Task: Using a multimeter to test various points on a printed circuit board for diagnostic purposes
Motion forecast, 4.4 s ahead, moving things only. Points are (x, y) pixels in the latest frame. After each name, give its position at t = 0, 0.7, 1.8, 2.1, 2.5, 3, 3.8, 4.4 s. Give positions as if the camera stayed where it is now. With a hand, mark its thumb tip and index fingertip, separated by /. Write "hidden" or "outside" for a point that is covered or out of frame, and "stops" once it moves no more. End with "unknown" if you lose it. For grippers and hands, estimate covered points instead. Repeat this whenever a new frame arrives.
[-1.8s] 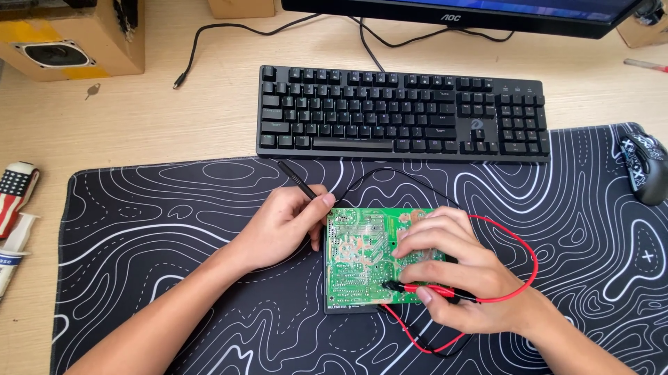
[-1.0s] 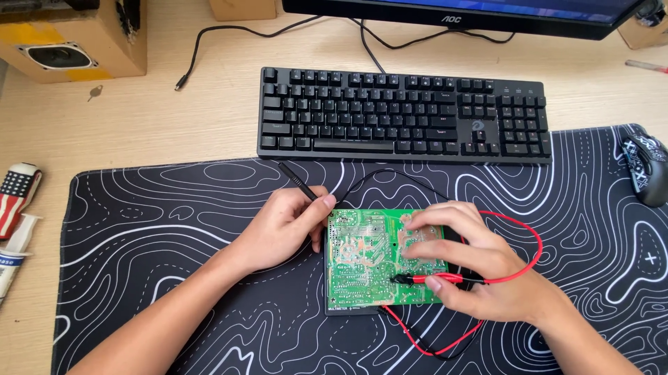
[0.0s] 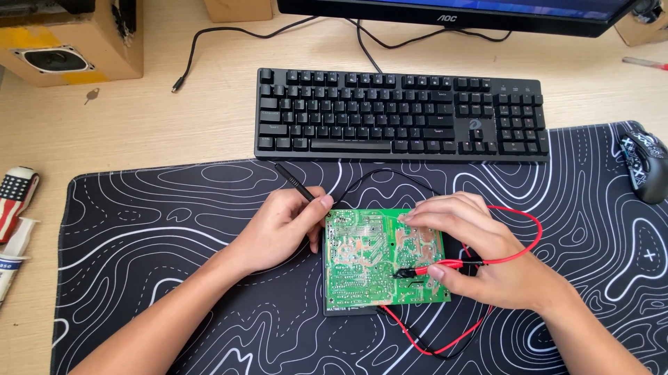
red multimeter probe: (438, 268) (445, 258) (461, 247) (464, 246) (464, 240) (469, 231) (463, 223) (461, 224)
right hand: (426, 267)/(406, 226) (433, 260)/(414, 223) (449, 242)/(427, 218) (448, 242)/(428, 217) (451, 238)/(431, 233) (457, 229)/(437, 217) (453, 221)/(432, 210) (450, 221)/(430, 211)

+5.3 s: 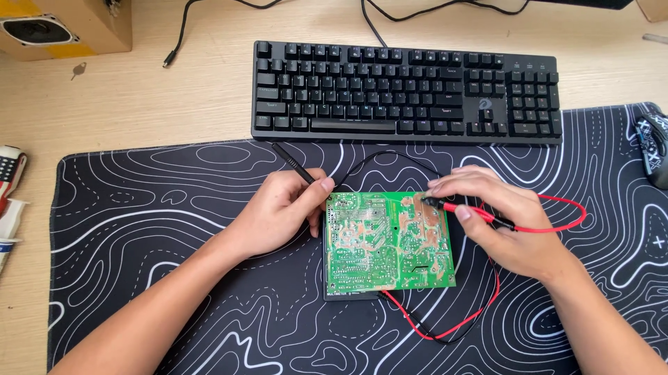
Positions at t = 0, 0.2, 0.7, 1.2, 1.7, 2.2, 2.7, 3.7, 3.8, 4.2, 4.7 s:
red multimeter probe: (469, 211) (469, 214) (452, 219) (444, 224) (431, 222) (430, 226) (415, 231) (411, 234) stops
right hand: (456, 209)/(434, 196) (455, 211)/(434, 199) (443, 217)/(424, 206) (427, 230)/(417, 211) (420, 224)/(403, 204) (417, 228)/(401, 210) (410, 238)/(395, 216) (406, 240)/(388, 217) (410, 239)/(391, 219) (409, 238)/(389, 217) (408, 234)/(390, 215)

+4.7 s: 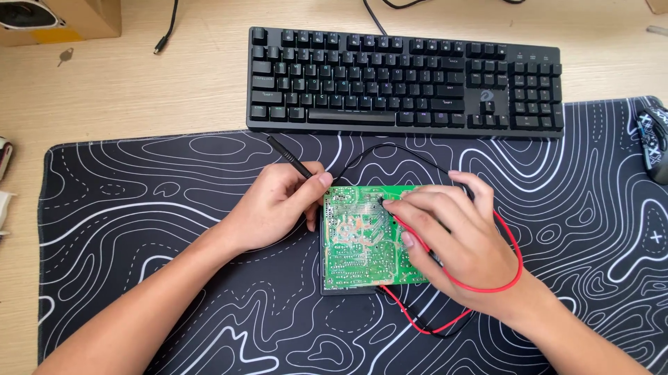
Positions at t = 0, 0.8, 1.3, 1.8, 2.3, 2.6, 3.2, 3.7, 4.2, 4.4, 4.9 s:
red multimeter probe: (411, 231) (431, 203) (428, 212) (427, 217) (426, 224) (421, 231) (425, 241) (421, 234) (417, 225) (414, 225) (407, 226)
right hand: (409, 229)/(390, 209) (432, 208)/(418, 196) (428, 222)/(414, 205) (425, 226)/(410, 212) (426, 233)/(410, 219) (422, 241)/(404, 227) (423, 250)/(407, 237) (422, 242)/(406, 230) (420, 231)/(403, 220) (414, 233)/(399, 220) (408, 234)/(391, 220)

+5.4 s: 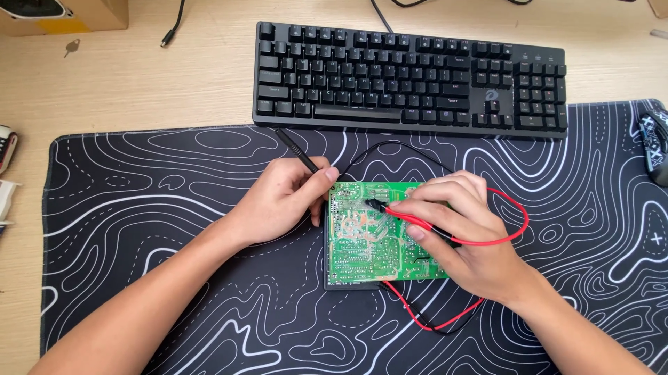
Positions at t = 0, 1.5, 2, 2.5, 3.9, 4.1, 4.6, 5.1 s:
red multimeter probe: (410, 219) (400, 227) (398, 224) (399, 223) (378, 207) (380, 208) (401, 218) (409, 204)
right hand: (411, 228)/(392, 210) (405, 237)/(385, 221) (404, 235)/(381, 218) (406, 234)/(383, 217) (364, 199)/(370, 209) (360, 206)/(371, 209) (381, 226)/(380, 219) (390, 208)/(383, 208)

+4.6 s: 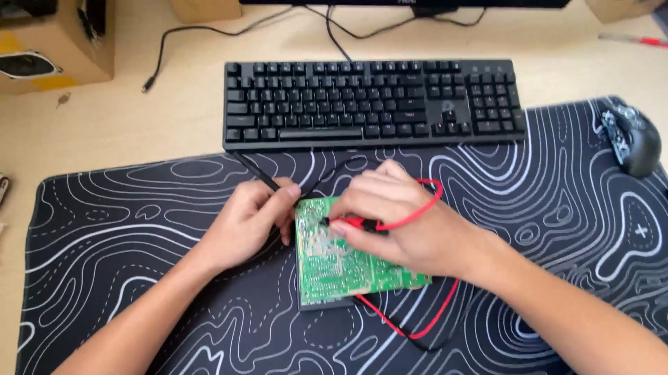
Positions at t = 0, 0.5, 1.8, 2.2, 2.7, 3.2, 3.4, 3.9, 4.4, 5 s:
red multimeter probe: (354, 223) (364, 209) (371, 205) (370, 209) (374, 205) (376, 204) (376, 203) (383, 203) (388, 201) (391, 203)
black multimeter probe: (261, 175) (262, 181) (280, 172) stops
left hand: (297, 186)/(287, 236) (299, 190)/(286, 245) (290, 203)/(246, 137) (294, 205)/(254, 147) (295, 205)/(254, 156) (296, 208)/(251, 154) (299, 211)/(254, 154) stops
right hand: (334, 232)/(334, 226) (345, 215)/(340, 216) (353, 207)/(351, 215) (354, 210)/(350, 216) (358, 207)/(357, 215) (356, 211)/(351, 213) (357, 212)/(352, 213) (364, 212)/(360, 215) (370, 215)/(365, 211) (379, 215)/(367, 212)

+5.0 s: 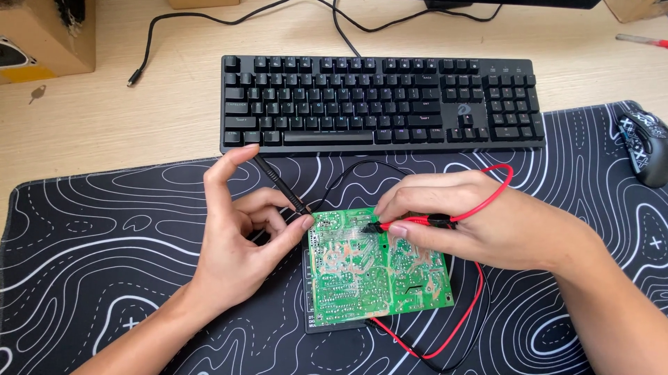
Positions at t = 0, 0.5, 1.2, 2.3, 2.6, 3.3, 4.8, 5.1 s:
red multimeter probe: (410, 222) (418, 221) (425, 221) (426, 217) (420, 216) (414, 217) (408, 233) (402, 235)
right hand: (398, 237)/(381, 229) (404, 236)/(385, 222) (411, 234)/(393, 226) (409, 231)/(399, 228) (404, 229)/(394, 225) (398, 228)/(389, 223) (389, 244)/(381, 240) (385, 245)/(380, 242)

